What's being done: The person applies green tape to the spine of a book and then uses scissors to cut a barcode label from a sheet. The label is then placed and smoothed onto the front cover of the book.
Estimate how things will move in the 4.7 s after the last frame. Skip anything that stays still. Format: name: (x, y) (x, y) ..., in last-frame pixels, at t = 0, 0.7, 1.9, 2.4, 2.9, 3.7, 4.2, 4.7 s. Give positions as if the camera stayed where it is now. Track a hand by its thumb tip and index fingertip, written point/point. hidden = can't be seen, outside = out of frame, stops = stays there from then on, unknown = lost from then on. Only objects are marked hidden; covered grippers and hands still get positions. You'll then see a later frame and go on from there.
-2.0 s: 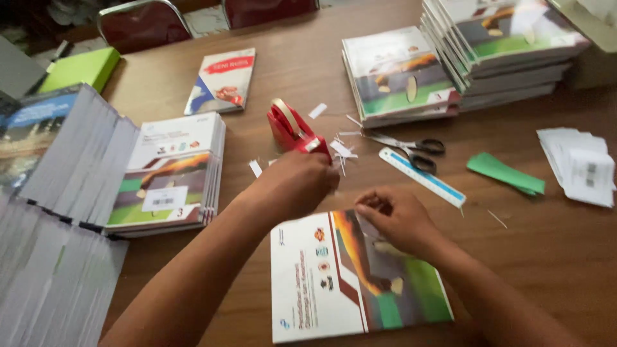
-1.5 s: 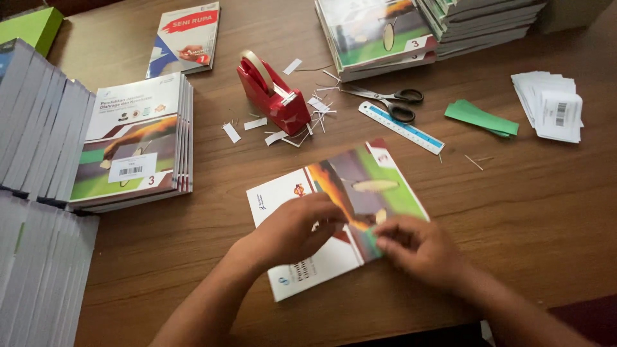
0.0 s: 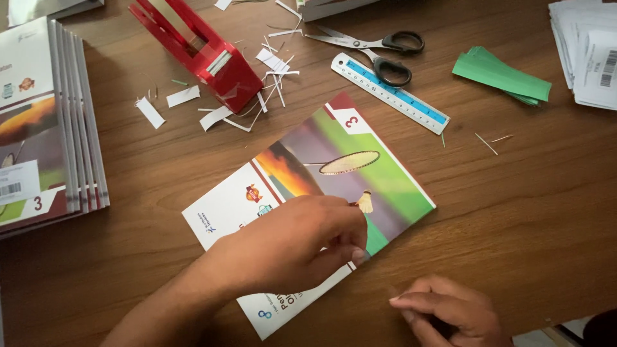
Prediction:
strip of clear tape: (378, 278) (376, 258) (378, 253) (378, 255) (373, 253) stops
left hand: (350, 254)/(348, 256) (345, 220)/(362, 204) (342, 217)/(351, 220) (340, 217)/(349, 177) (340, 215)/(346, 176) (339, 215)/(344, 178) (339, 217)/(345, 180) (338, 212)/(343, 175)
right hand: (409, 317)/(396, 307) (402, 306)/(396, 294) (405, 300)/(401, 289) (408, 302)/(405, 277) (402, 288)/(410, 255) (398, 293)/(403, 261) stops

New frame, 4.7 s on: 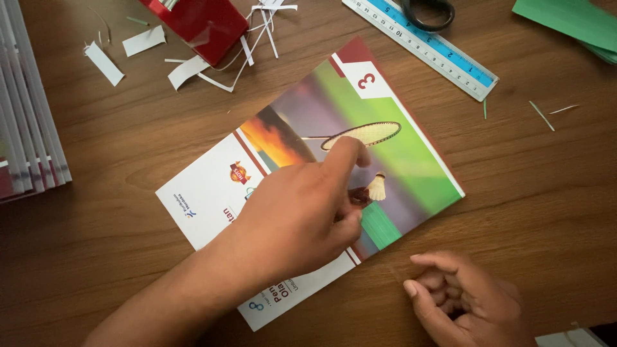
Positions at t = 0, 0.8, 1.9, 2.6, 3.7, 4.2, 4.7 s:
badminton cover textbook: (310, 186) (310, 186) (306, 203) (300, 197) (312, 233) (314, 246) (302, 253)
strip of clear tape: (384, 257) (397, 296) (391, 312) (368, 306) hidden hidden hidden
left hand: (346, 209)/(355, 162) (379, 341)/(377, 271) outside/(376, 309) outside/(285, 334) (243, 224)/(242, 220) (253, 232)/(255, 195) (243, 210)/(249, 184)
right hand: (412, 294)/(417, 263) (421, 319)/(421, 275) (420, 322)/(414, 284) (385, 335)/(410, 274) (296, 237)/(309, 200) (296, 220)/(294, 179) (297, 212)/(295, 176)

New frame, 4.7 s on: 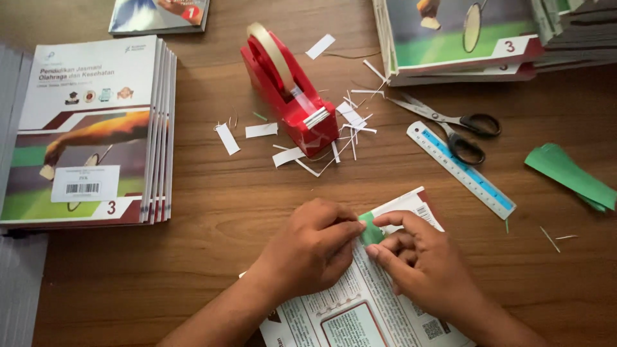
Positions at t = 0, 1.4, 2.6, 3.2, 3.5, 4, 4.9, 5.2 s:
badminton cover textbook: (357, 294) (376, 285) (375, 286) (363, 321) (360, 317) (359, 313) outside outside
left hand: (350, 246)/(362, 228) (352, 265)/(372, 251) (363, 220)/(356, 219) (361, 246)/(362, 245) (358, 249)/(361, 245) (362, 240)/(356, 243) (271, 332)/(265, 288) outside
right hand: (374, 256)/(372, 228) (431, 228)/(417, 209) (426, 213)/(429, 203) (414, 243)/(412, 226) (385, 261)/(382, 236) (395, 236)/(385, 232) (402, 315)/(402, 273) outside/(498, 325)

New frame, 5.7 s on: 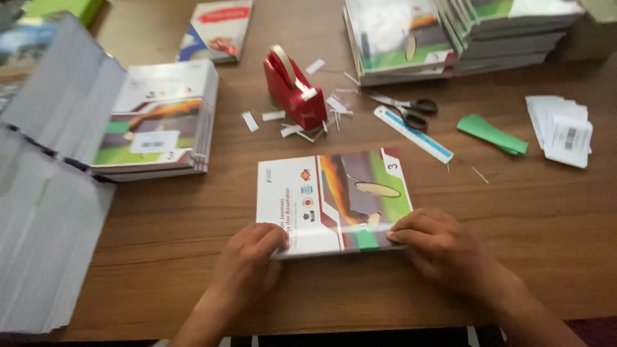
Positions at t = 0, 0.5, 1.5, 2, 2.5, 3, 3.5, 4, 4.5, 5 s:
badminton cover textbook: (335, 202) (339, 208) (338, 198) (338, 198) (339, 214) (356, 233) (363, 217) (356, 217) (352, 170) (352, 170)
white barcode label: (569, 140) (569, 140) (569, 140) (569, 140) (569, 140) (569, 140) (569, 140) (569, 140) (549, 151) (556, 149)
left hand: (269, 259)/(280, 247) (355, 239)/(350, 194) (347, 204)/(355, 181) (348, 203)/(358, 181) (363, 246)/(348, 181) (323, 267)/(303, 214) (339, 278)/(325, 213) (436, 217)/(442, 182) (545, 163)/(547, 124) (549, 159)/(545, 122)
right hand: (405, 249)/(391, 238) (367, 182)/(368, 172) (366, 240)/(355, 171) (371, 183)/(366, 158) (377, 186)/(361, 173) (407, 295)/(406, 257) (408, 275)/(406, 240) (607, 126)/(602, 130) (545, 142)/(569, 147) (569, 136)/(580, 138)

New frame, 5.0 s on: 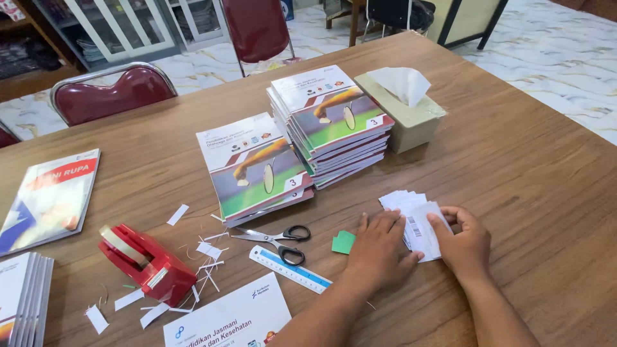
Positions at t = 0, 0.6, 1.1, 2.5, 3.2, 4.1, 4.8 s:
white barcode label: (424, 229) (431, 229) (428, 244) (213, 310) (199, 297) (190, 306) (187, 290)
black-handled scissors: (275, 240) (275, 240) (275, 240) (280, 249) (248, 263) (245, 279) (226, 310)
left hand: (416, 259)/(401, 219) (431, 267)/(413, 228) (412, 276)/(386, 227) (208, 320)/(209, 313) (190, 314)/(197, 304) (200, 309)/(213, 304) (198, 291)/(209, 284)
right hand: (428, 218)/(436, 216) (438, 218)/(442, 219) (438, 234)/(440, 232) (302, 258)/(302, 239) (232, 301)/(239, 293) (232, 313)/(234, 299) (212, 335)/(213, 316)

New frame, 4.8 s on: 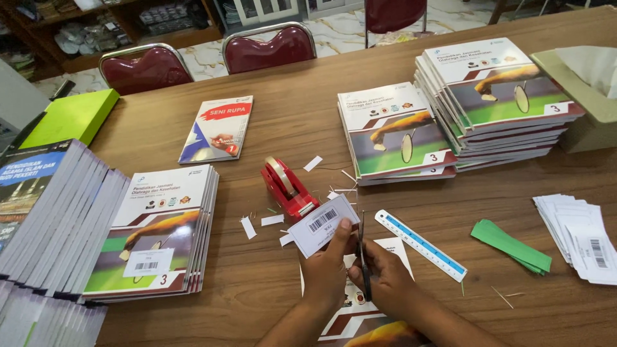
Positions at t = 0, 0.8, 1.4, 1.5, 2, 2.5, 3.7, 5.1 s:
white barcode label: (323, 225) (329, 228) (331, 232) (331, 232) (340, 234) (343, 235) (328, 222) (326, 221)
left hand: (345, 226)/(347, 224) (350, 230)/(353, 238) (352, 233)/(354, 239) (353, 232)/(355, 239) (353, 233)/(355, 245) (355, 235)/(354, 249) (351, 228)/(349, 230) (346, 226)/(345, 226)
right hand: (348, 267)/(343, 253) (354, 266)/(351, 267) (355, 266)/(352, 266) (356, 266)/(349, 263) (356, 264)/(348, 262) (357, 265)/(351, 263) (354, 266)/(348, 267) (352, 268)/(349, 269)

